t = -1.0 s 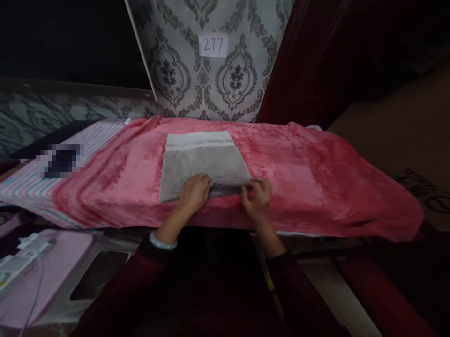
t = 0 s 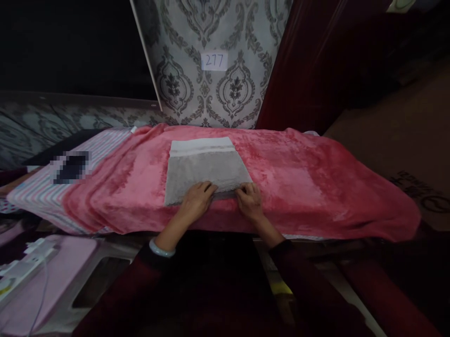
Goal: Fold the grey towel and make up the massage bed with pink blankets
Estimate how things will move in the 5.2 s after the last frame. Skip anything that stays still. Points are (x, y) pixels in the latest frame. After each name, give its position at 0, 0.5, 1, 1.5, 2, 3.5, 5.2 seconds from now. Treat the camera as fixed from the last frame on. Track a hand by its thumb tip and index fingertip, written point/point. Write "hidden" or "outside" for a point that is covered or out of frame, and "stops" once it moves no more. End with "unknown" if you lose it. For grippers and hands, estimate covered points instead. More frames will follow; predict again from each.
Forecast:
folded grey towel: (205, 168) (206, 167) (206, 167) (204, 168) (204, 168) (204, 170) (188, 189)
left hand: (211, 195)/(217, 188) (182, 202)/(192, 189) (171, 206)/(181, 193) (216, 180)/(214, 166) (215, 183)/(213, 169) (211, 192)/(218, 182) (167, 219)/(182, 207)
right hand: (239, 190)/(235, 195) (237, 192)/(233, 196) (237, 194)/(233, 197) (220, 181)/(220, 169) (221, 183)/(221, 172) (228, 186)/(229, 179) (199, 154)/(202, 149)

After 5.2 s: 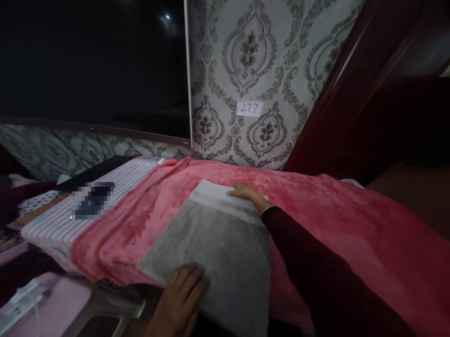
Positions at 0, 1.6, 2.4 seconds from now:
folded grey towel: (214, 245) (246, 229) (243, 228)
left hand: (189, 297)/(209, 282) (211, 211)/(206, 199) (234, 200)/(227, 189)

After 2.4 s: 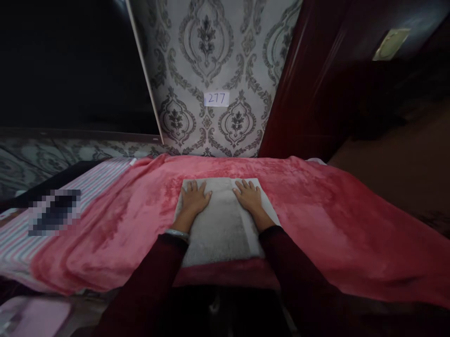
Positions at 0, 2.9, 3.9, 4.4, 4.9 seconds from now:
folded grey towel: (221, 217) (229, 215) (239, 216) stops
left hand: (210, 192)/(203, 183) (200, 216)/(196, 210) (192, 207)/(194, 206) (191, 205)/(194, 203) (195, 210)/(194, 209)
right hand: (235, 190)/(236, 182) (256, 193)/(255, 184) (212, 276)/(205, 239) (228, 268)/(209, 242) (206, 257)/(204, 232)

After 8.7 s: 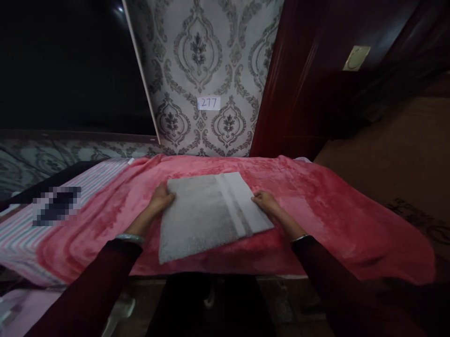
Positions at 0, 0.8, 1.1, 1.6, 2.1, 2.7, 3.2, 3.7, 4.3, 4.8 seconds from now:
right hand: (250, 197)/(250, 196) (224, 187)/(225, 180) (209, 186)/(208, 178) (210, 187)/(210, 180) (223, 186)/(223, 179) (237, 209)/(237, 196) (231, 222)/(229, 208) (231, 225)/(229, 209) (239, 214)/(236, 203) (231, 220)/(234, 202)

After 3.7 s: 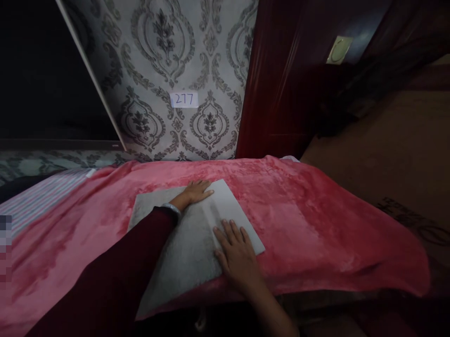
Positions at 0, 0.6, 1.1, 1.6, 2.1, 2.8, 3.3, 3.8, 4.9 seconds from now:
left hand: (213, 192)/(211, 183) (224, 193)/(223, 186) (224, 187)/(225, 180) (218, 184)/(217, 174) (203, 207)/(205, 195) (156, 227)/(156, 212) (141, 232)/(134, 220) unknown
right hand: (216, 250)/(213, 229) (225, 238)/(222, 222) (216, 243)/(219, 219) (218, 242)/(221, 219) (202, 256)/(202, 231) (205, 253)/(203, 231) (218, 233)/(219, 215) (236, 213)/(236, 212) (253, 252)/(248, 250)

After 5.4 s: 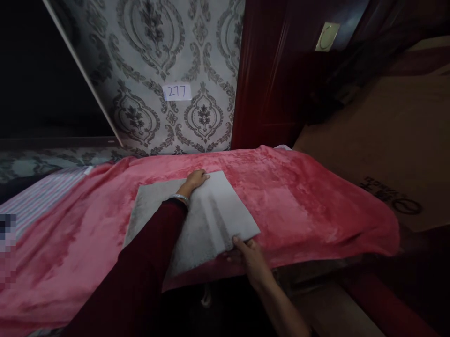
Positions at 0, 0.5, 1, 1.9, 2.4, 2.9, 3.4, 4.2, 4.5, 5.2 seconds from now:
folded grey towel: (188, 217) (187, 218) (186, 218) (186, 223) (186, 224) (186, 225) (201, 207) (206, 220) (206, 211) (214, 209)
left hand: (207, 176)/(207, 176) (209, 175)/(207, 176) (208, 175)/(208, 174) (220, 182)/(220, 173) (150, 208)/(141, 195) unknown
right hand: (233, 237)/(230, 239) (230, 238)/(226, 245) (243, 238)/(241, 257) (217, 241)/(216, 218) (235, 213)/(233, 200) (227, 200)/(226, 201) (240, 170)/(235, 165) (240, 190)/(242, 189) (238, 165)/(237, 159) (218, 262)/(216, 232)

